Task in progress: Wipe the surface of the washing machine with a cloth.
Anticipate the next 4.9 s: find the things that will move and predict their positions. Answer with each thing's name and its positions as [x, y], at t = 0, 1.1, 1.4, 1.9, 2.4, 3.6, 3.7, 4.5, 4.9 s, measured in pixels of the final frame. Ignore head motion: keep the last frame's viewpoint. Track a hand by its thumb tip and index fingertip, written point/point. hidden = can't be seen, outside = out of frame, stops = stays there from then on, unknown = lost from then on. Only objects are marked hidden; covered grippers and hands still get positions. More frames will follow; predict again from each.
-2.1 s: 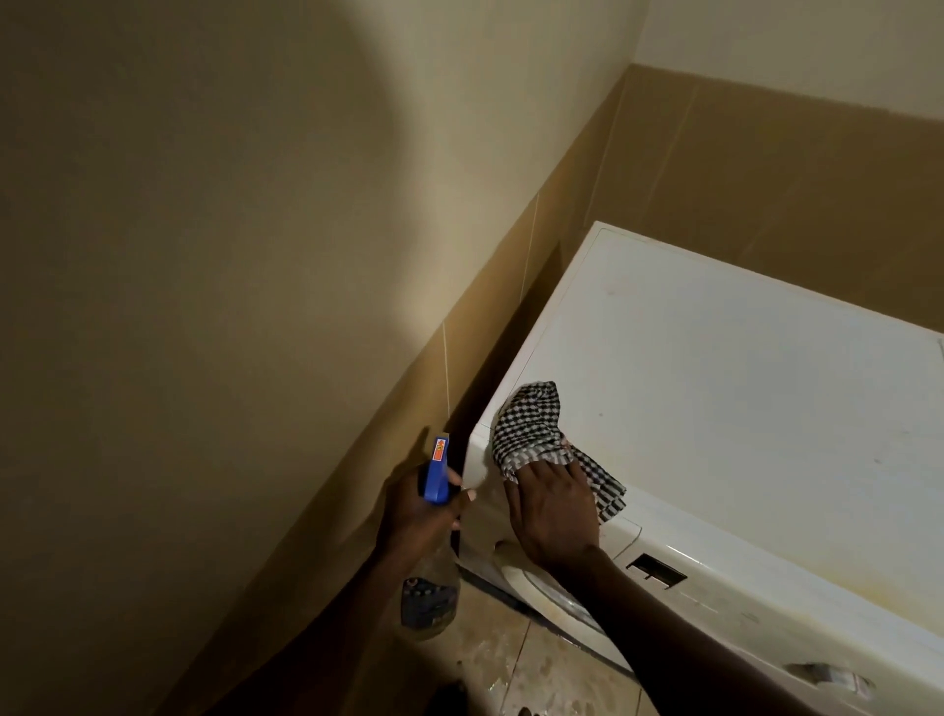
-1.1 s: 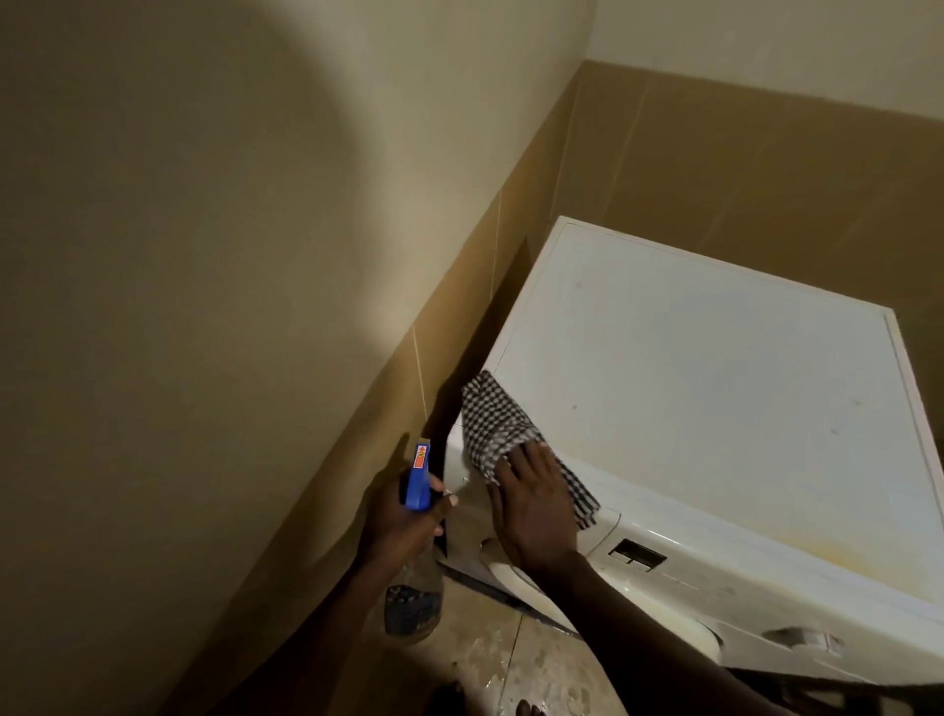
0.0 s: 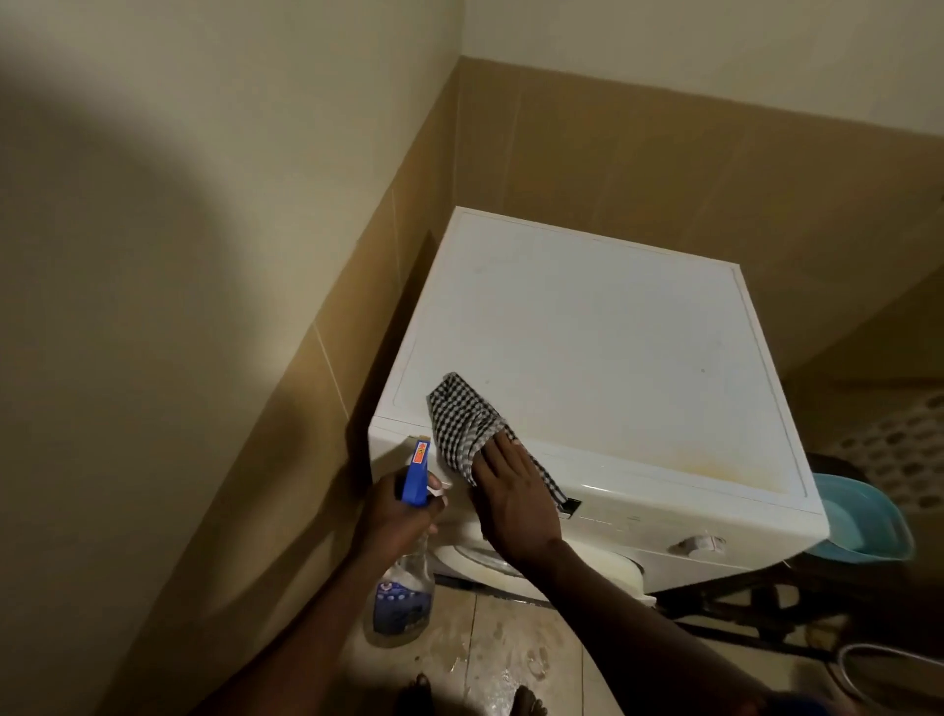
clear spray bottle with blue trigger head: [407, 554] [572, 599] [615, 611] [580, 599] [497, 598] stops
black and white checkered cloth: [479, 434] [820, 443] [856, 455] [701, 474] [628, 461] [595, 467] [616, 471] [612, 460] [578, 470]
left hand: [443, 496]/[435, 488] [623, 553]/[606, 552] [675, 573]/[658, 564] [623, 555]/[608, 544] [536, 546]/[523, 534] stops
right hand: [475, 482]/[470, 445] [844, 428]/[844, 410] [881, 434]/[878, 415] [691, 485]/[688, 475] [614, 490]/[613, 470] [595, 509]/[586, 484] [612, 516]/[601, 490] [602, 509]/[591, 483] [580, 516]/[561, 485]

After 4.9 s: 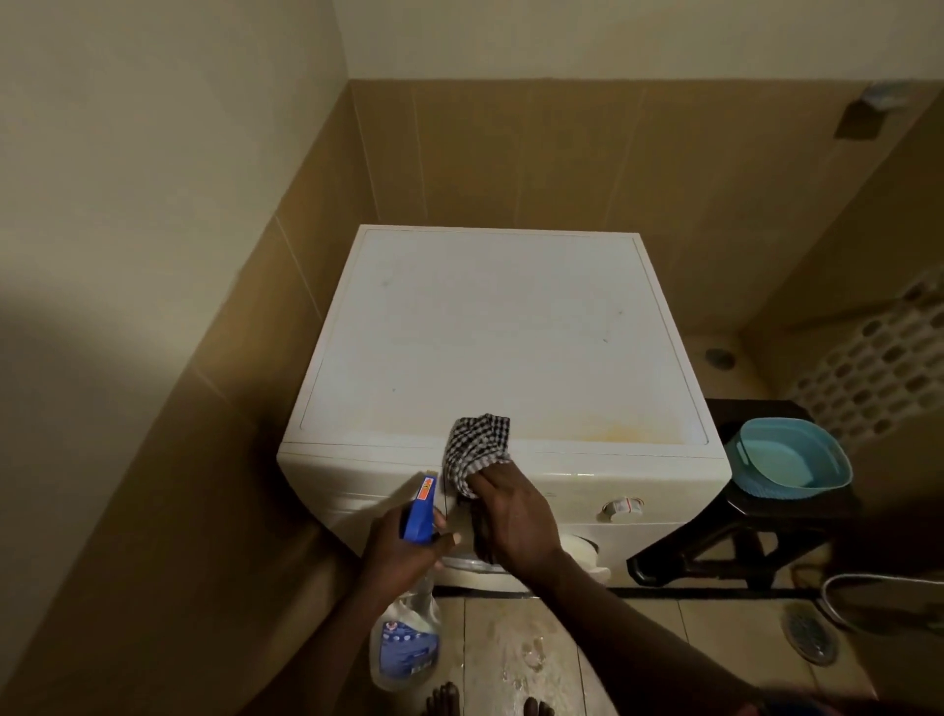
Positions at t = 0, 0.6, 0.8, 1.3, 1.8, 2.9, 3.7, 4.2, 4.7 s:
clear spray bottle with blue trigger head: [411, 590] [494, 583] [543, 583] [634, 584] [646, 581] [529, 575] [524, 580] [532, 596] [525, 605]
black and white checkered cloth: [478, 458] [674, 456] [764, 479] [835, 511] [766, 484] [621, 437] [619, 444] [706, 445] [642, 445]
left hand: [455, 542]/[440, 530] [559, 546]/[538, 530] [612, 548]/[587, 538] [704, 547]/[673, 537] [709, 540]/[678, 524] [576, 529]/[557, 516] [561, 533]/[546, 520] [565, 544]/[551, 537] [552, 552]/[538, 543]
right hand: [482, 501]/[466, 475] [717, 434]/[677, 427] [816, 422]/[761, 420] [872, 453]/[824, 453] [769, 452]/[773, 432] [607, 479]/[607, 443] [608, 480]/[604, 446] [679, 466]/[679, 444] [630, 483]/[624, 449]

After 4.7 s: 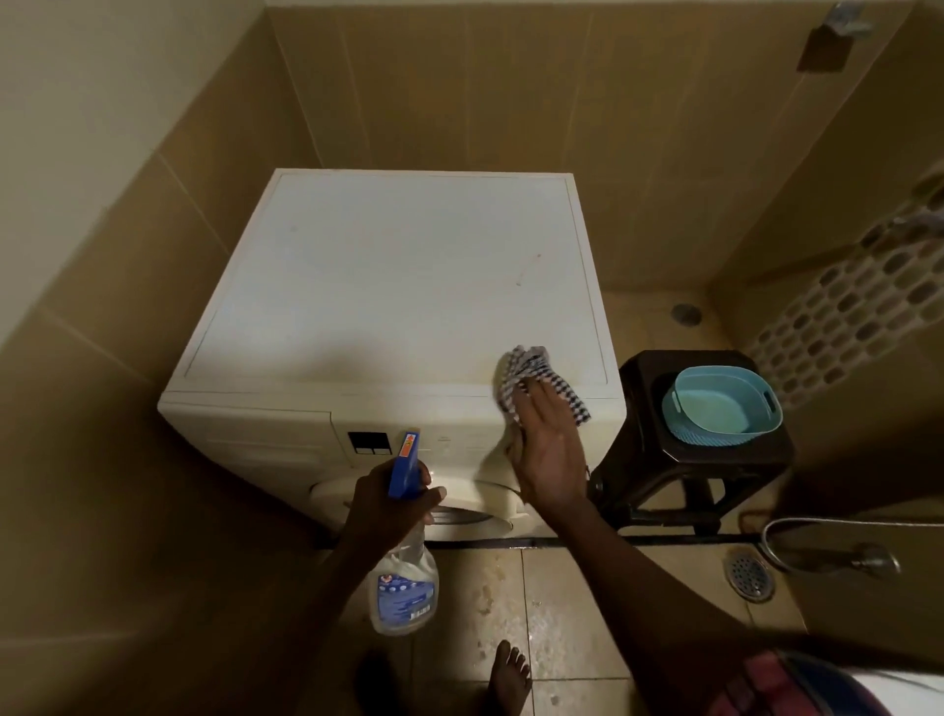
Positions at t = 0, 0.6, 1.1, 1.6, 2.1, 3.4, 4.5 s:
clear spray bottle with blue trigger head: [404, 545] [310, 595] [237, 552] [270, 543] [315, 544] [193, 567] [189, 560]
black and white checkered cloth: [535, 387] [544, 417] [371, 378] [403, 369] [401, 368] [244, 424] [244, 452]
left hand: [438, 494]/[423, 485] [345, 527]/[326, 516] [253, 483]/[240, 488] [287, 478]/[273, 481] [344, 501]/[332, 494] [209, 514]/[201, 505] [193, 510]/[189, 493]
right hand: [521, 424]/[520, 391] [570, 393]/[566, 385] [353, 345]/[368, 344] [362, 348]/[381, 322] [360, 351]/[375, 327] [224, 448]/[196, 422] [238, 478]/[200, 463]

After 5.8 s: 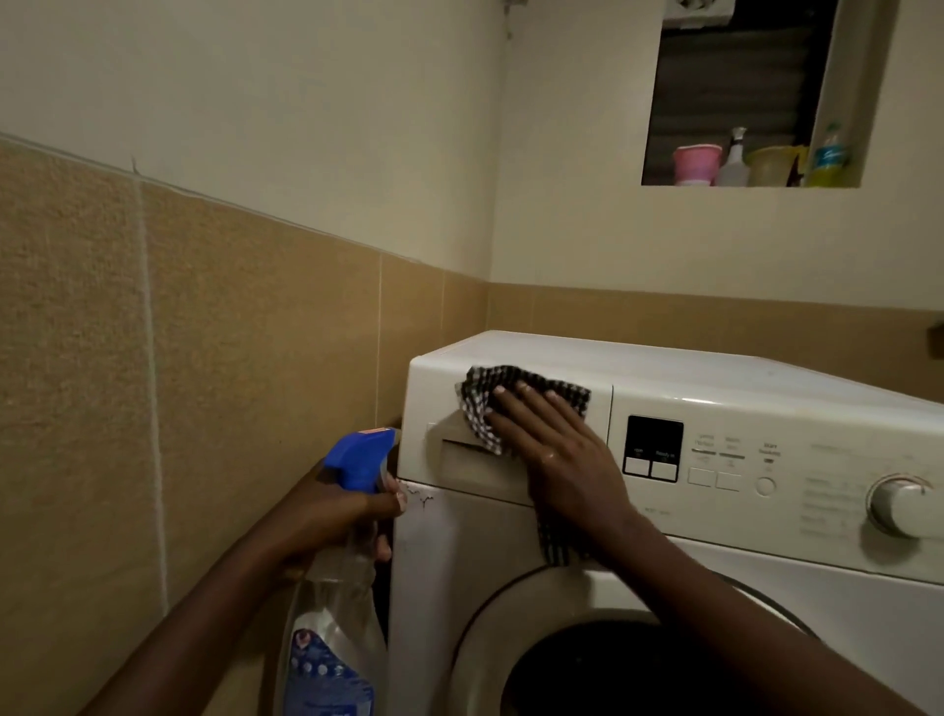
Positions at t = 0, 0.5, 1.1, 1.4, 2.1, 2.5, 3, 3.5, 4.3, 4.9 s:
clear spray bottle with blue trigger head: [338, 598] [350, 625] [363, 645] [400, 659] [456, 673] [406, 646] [408, 635] [394, 654] [383, 641] [374, 617]
black and white checkered cloth: [525, 424] [601, 438] [604, 529] [653, 498] [616, 500] [504, 485] [477, 486] [538, 504] [577, 532] [463, 537]
left hand: [405, 503]/[401, 492] [421, 526]/[421, 514] [436, 547]/[426, 532] [458, 555]/[445, 553] [525, 566]/[503, 559] [471, 546]/[454, 537] [464, 537]/[453, 526] [449, 553]/[440, 541] [430, 550]/[427, 526] [414, 523]/[406, 512]
right hand: [546, 454]/[497, 409] [611, 466]/[572, 409] [612, 528]/[588, 488] [659, 522]/[650, 458] [625, 519]/[593, 470] [500, 514]/[478, 472] [457, 521]/[438, 483] [550, 571]/[522, 490] [592, 559]/[565, 504] [448, 572]/[421, 545]

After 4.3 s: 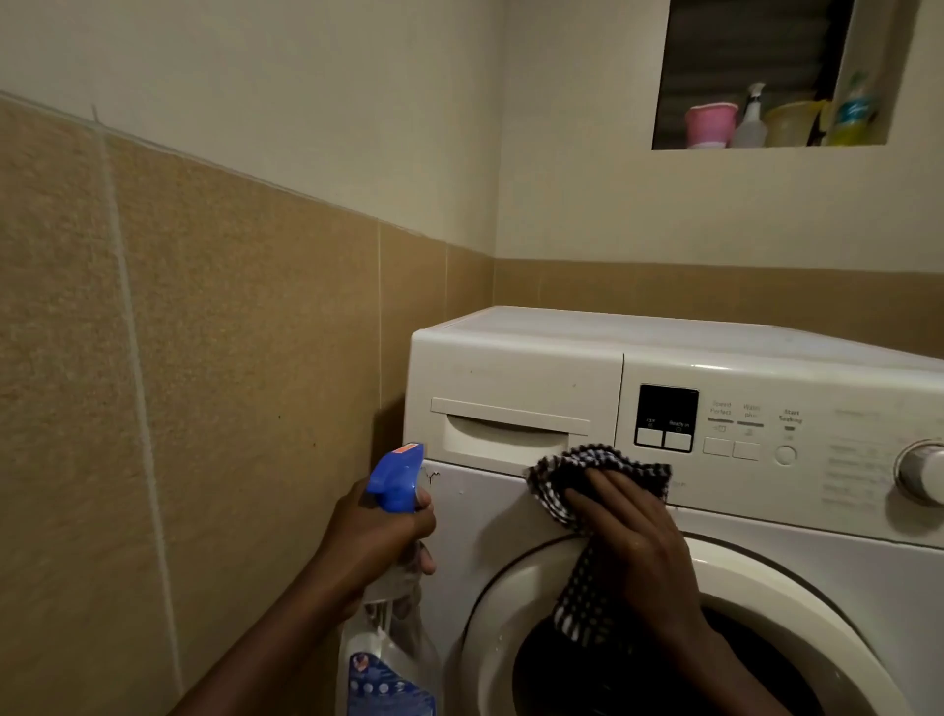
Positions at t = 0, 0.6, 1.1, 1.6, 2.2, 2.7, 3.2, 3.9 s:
clear spray bottle with blue trigger head: [389, 616] [381, 592] [379, 597] [507, 608] [640, 575] [610, 659] [615, 647] [570, 648]
black and white checkered cloth: [587, 505] [470, 512] [479, 485] [736, 466] [912, 464] [835, 441] [705, 415] [664, 420]
left hand: [436, 525]/[432, 501] [419, 498]/[411, 487] [420, 507]/[415, 488] [553, 523]/[546, 511] [685, 481]/[675, 478] [671, 568]/[642, 557] [670, 557]/[647, 537] [609, 550]/[597, 534]
right hand: [603, 532]/[574, 476] [456, 547]/[427, 520] [476, 514]/[449, 490] [766, 478]/[741, 418] [941, 466]/outside [856, 463]/[852, 372] [729, 420]/[680, 375] [668, 436]/[632, 389]

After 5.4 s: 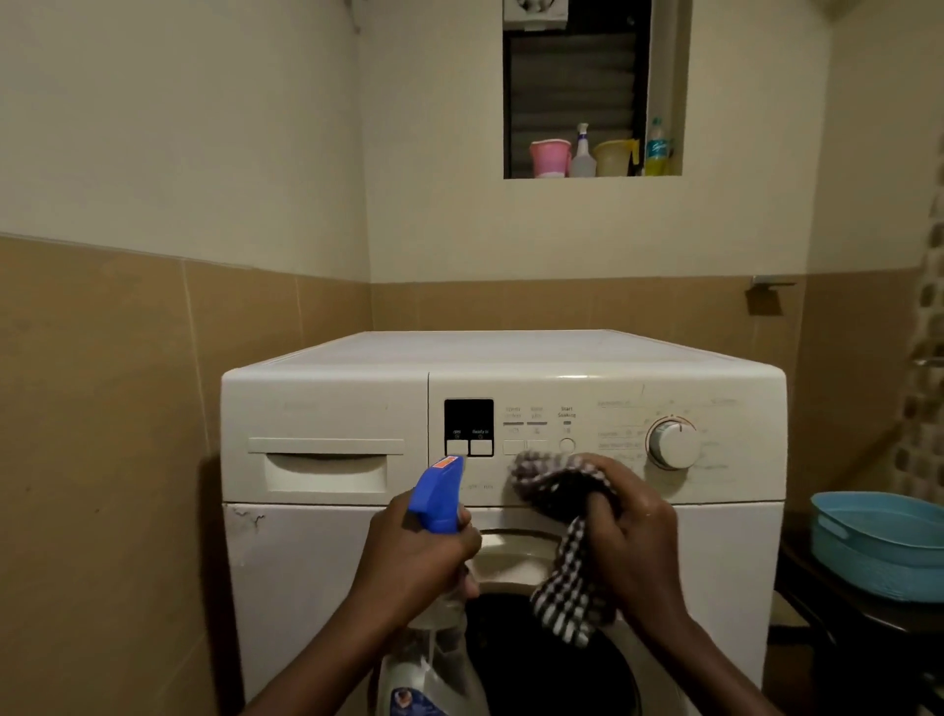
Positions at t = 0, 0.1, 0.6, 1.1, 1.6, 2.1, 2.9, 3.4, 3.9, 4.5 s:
clear spray bottle with blue trigger head: [432, 636] [460, 614] [516, 604] [511, 657] [480, 657] [451, 671] [437, 686] [432, 672] [464, 662] [593, 564]
black and white checkered cloth: [566, 524] [609, 492] [705, 457] [780, 432] [592, 391] [576, 403] [549, 481] [482, 448] [566, 482] [835, 456]
left hand: [470, 536]/[464, 528] [496, 514]/[489, 506] [554, 506]/[550, 508] [566, 562]/[549, 552] [526, 558]/[511, 540] [493, 573]/[481, 554] [489, 590]/[481, 567] [466, 563]/[459, 545] [502, 559]/[492, 544] [612, 470]/[612, 472]
right hand: [596, 487]/[574, 456] [642, 458]/[629, 432] [754, 423]/[733, 415] [820, 369]/[791, 361] [553, 427]/[558, 423] [549, 449]/[549, 430] [557, 519]/[551, 517] [486, 500]/[471, 482] [582, 534]/[575, 524] [832, 444]/[858, 426]

